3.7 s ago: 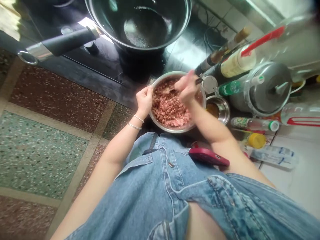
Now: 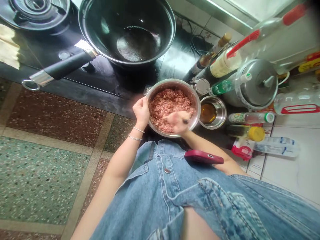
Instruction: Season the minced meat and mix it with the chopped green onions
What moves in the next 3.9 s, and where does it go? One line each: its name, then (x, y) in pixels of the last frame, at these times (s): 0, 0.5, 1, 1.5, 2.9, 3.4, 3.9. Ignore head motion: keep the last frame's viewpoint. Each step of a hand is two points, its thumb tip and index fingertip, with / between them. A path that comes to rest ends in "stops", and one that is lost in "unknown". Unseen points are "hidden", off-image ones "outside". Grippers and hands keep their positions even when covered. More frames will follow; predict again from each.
pair of dark chopsticks: (176, 120) (171, 109) (181, 91) (195, 94) (196, 121) (177, 115) (182, 95)
right hand: (172, 108)/(175, 117) (181, 93)/(177, 106) (191, 85)/(185, 98) (203, 88)/(198, 101) (193, 102)/(193, 114) (186, 106)/(181, 115) (195, 89)/(188, 101)

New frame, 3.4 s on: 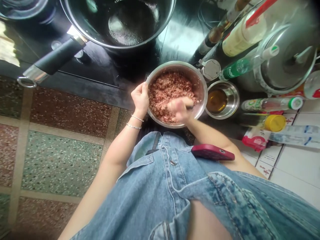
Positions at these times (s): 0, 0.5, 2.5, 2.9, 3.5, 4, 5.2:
pair of dark chopsticks: (180, 107) (185, 83) (173, 91) (181, 92) (221, 106) (216, 100) (207, 92)
left hand: (148, 82)/(150, 87) (148, 82)/(150, 87) (149, 83)/(151, 89) (146, 84)/(149, 91) (145, 85)/(149, 91) (145, 86)/(148, 94) (146, 86)/(149, 91)
right hand: (190, 96)/(185, 105) (201, 75)/(193, 89) (184, 85)/(176, 100) (188, 93)/(182, 103) (207, 102)/(202, 99) (204, 98)/(202, 93) (200, 90)/(196, 89)

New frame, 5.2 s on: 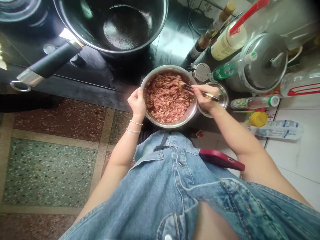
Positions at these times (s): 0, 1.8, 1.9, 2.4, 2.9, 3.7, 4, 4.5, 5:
steel bowl of minced meat: (169, 97) (169, 95) (168, 96) (168, 96) (167, 97) (165, 97) (164, 97) (158, 98) (158, 98)
pair of dark chopsticks: (200, 92) (173, 112) (182, 92) (196, 93) (185, 96) (171, 101) (206, 104) (184, 85) hidden
left hand: (142, 87)/(146, 92) (141, 87)/(144, 96) (141, 87)/(143, 96) (139, 89)/(143, 96) (139, 89)/(142, 99) (137, 92)/(141, 99) (135, 94)/(140, 100) (136, 96)/(135, 105) (136, 99)/(137, 107)
right hand: (193, 90)/(190, 89) (170, 115)/(170, 118) (176, 99)/(175, 103) (177, 96)/(178, 101) unknown

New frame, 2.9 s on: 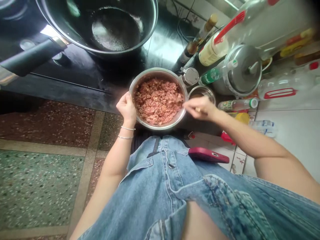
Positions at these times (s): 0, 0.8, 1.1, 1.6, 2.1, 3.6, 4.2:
steel bowl of minced meat: (158, 99) (156, 99) (155, 99) (149, 100) (149, 101) (155, 99) (158, 97)
pair of dark chopsticks: (176, 99) (162, 103) (196, 105) (175, 88) hidden (158, 101) (161, 110)
left hand: (129, 91)/(133, 102) (128, 94)/(132, 102) (126, 96)/(131, 102) (126, 98)/(126, 108) (127, 101)/(128, 109) (126, 97)/(130, 107) (128, 94)/(133, 104)

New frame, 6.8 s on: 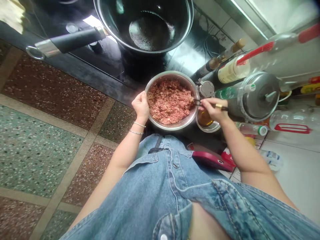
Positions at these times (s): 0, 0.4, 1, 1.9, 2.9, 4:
steel bowl of minced meat: (171, 101) (171, 101) (171, 102) (69, 147) outside outside
pair of dark chopsticks: (210, 105) (180, 123) (207, 107) (109, 124) outside hidden
left hand: (145, 90)/(148, 96) (145, 90)/(147, 99) (142, 96)/(145, 103) (14, 165)/(36, 164) outside outside
right hand: (202, 101)/(199, 103) (174, 120)/(171, 123) (203, 102)/(201, 101) (97, 125)/(98, 112) outside unknown

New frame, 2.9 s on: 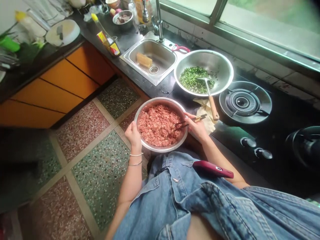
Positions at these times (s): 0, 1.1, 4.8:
steel bowl of minced meat: (161, 125) (160, 88) (159, 85)
pair of dark chopsticks: (191, 121) (147, 73) hidden
left hand: (134, 122)/(138, 129) (144, 80)/(147, 85) (143, 76)/(144, 86)
right hand: (185, 118)/(183, 113) (145, 63)/(150, 80) unknown

